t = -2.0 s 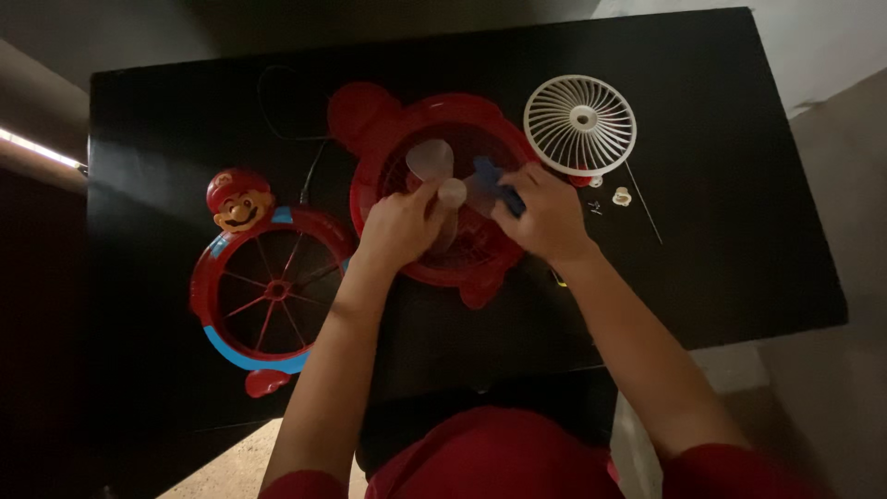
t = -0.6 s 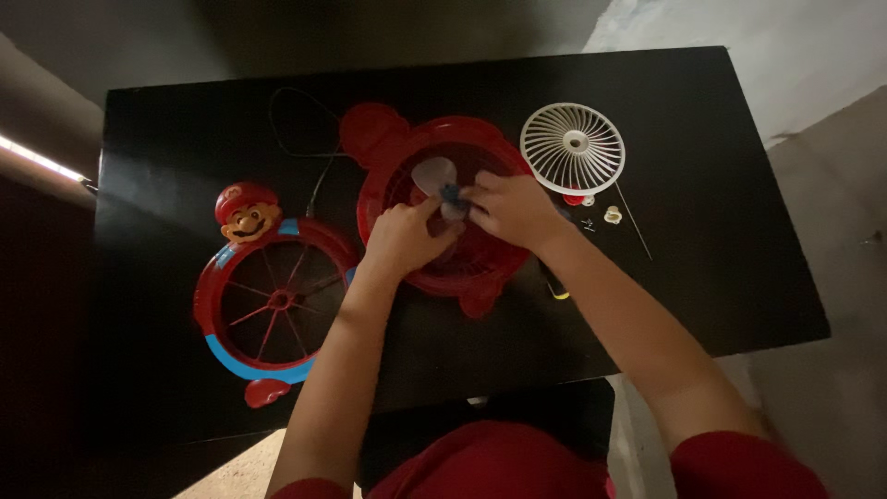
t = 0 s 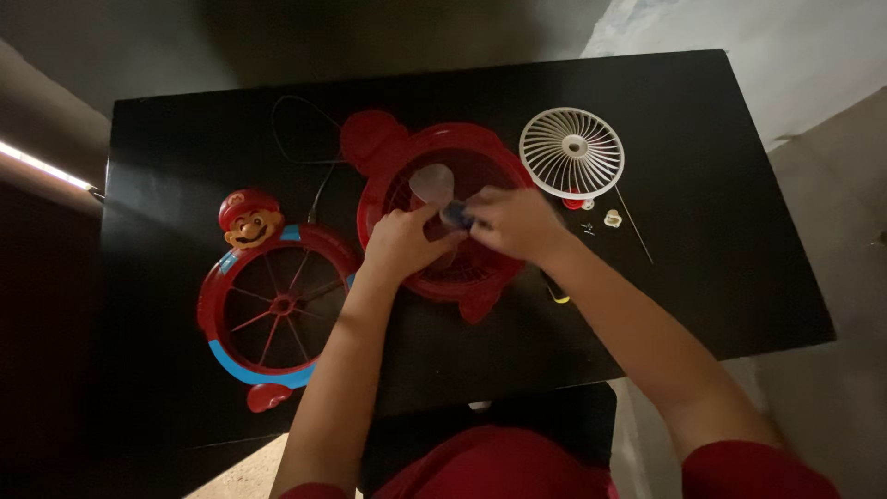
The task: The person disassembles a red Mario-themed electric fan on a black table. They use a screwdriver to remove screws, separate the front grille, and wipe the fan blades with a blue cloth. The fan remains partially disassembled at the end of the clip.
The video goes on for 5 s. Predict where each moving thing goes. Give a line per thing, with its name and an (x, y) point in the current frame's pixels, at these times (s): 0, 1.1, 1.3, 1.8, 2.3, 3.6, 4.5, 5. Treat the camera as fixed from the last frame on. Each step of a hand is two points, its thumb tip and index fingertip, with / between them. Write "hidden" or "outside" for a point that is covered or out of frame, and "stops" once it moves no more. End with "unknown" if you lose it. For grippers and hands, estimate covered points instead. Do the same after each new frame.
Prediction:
blue cloth: (457, 215) (468, 213) (477, 210) (501, 200) (463, 202) (483, 207) (476, 204) (470, 198)
left hand: (460, 239)/(442, 208) (451, 224)/(424, 224) (445, 222)/(414, 237) (452, 220)/(441, 210) (458, 222)/(437, 209) (455, 221)/(433, 208) stops
right hand: (471, 229)/(462, 215) (465, 209)/(466, 197) (470, 209)/(475, 191) (511, 190)/(513, 166) (473, 218)/(465, 188) (469, 202)/(464, 192) (457, 194)/(465, 188) (471, 194)/(472, 176)

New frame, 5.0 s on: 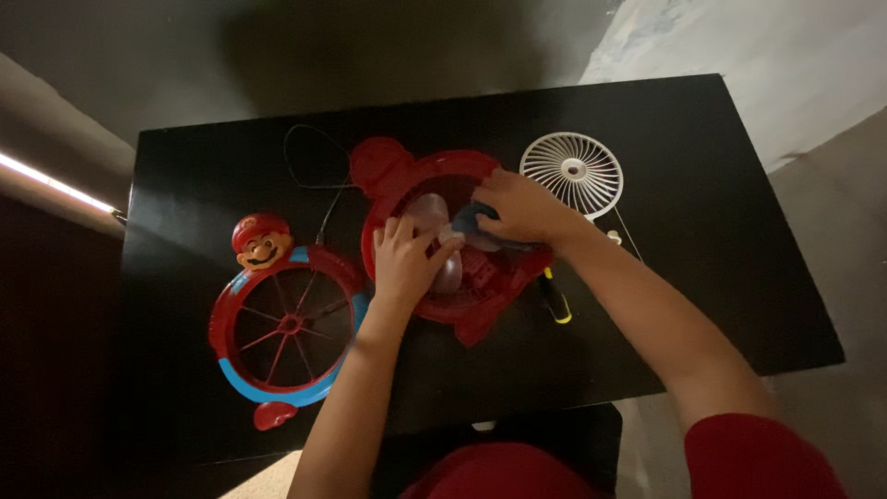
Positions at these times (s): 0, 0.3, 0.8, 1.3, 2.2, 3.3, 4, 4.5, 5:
blue cloth: (477, 223) (480, 228) (508, 218) (474, 235) (494, 234) (501, 239) (509, 227) (495, 227) (484, 240)
right hand: (478, 219)/(478, 202) (469, 225)/(459, 211) (500, 210)/(494, 194) (464, 208)/(457, 189) (483, 221)/(477, 210) (506, 228)/(500, 203) (515, 220)/(518, 195) (498, 223)/(502, 194) (491, 236)/(476, 209)

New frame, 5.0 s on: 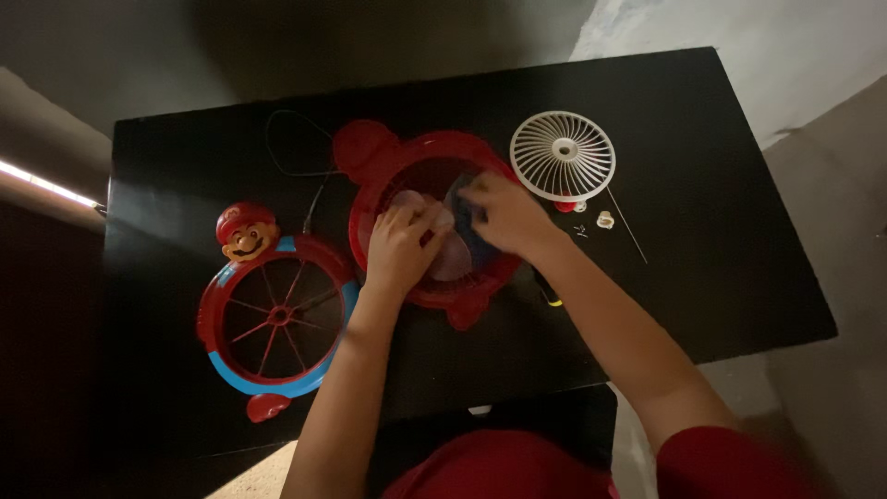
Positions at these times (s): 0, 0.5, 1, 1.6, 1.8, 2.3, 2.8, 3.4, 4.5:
blue cloth: (470, 219) (462, 209) (461, 200) (468, 212) (489, 239) (489, 233) (471, 246) (479, 241) (477, 213)
right hand: (477, 214)/(461, 187) (458, 213)/(445, 195) (464, 186)/(456, 171) (474, 202)/(472, 185) (488, 215)/(492, 213) (497, 211)/(492, 202) (459, 239)/(463, 221) (472, 232)/(493, 233) (471, 187)/(474, 169)

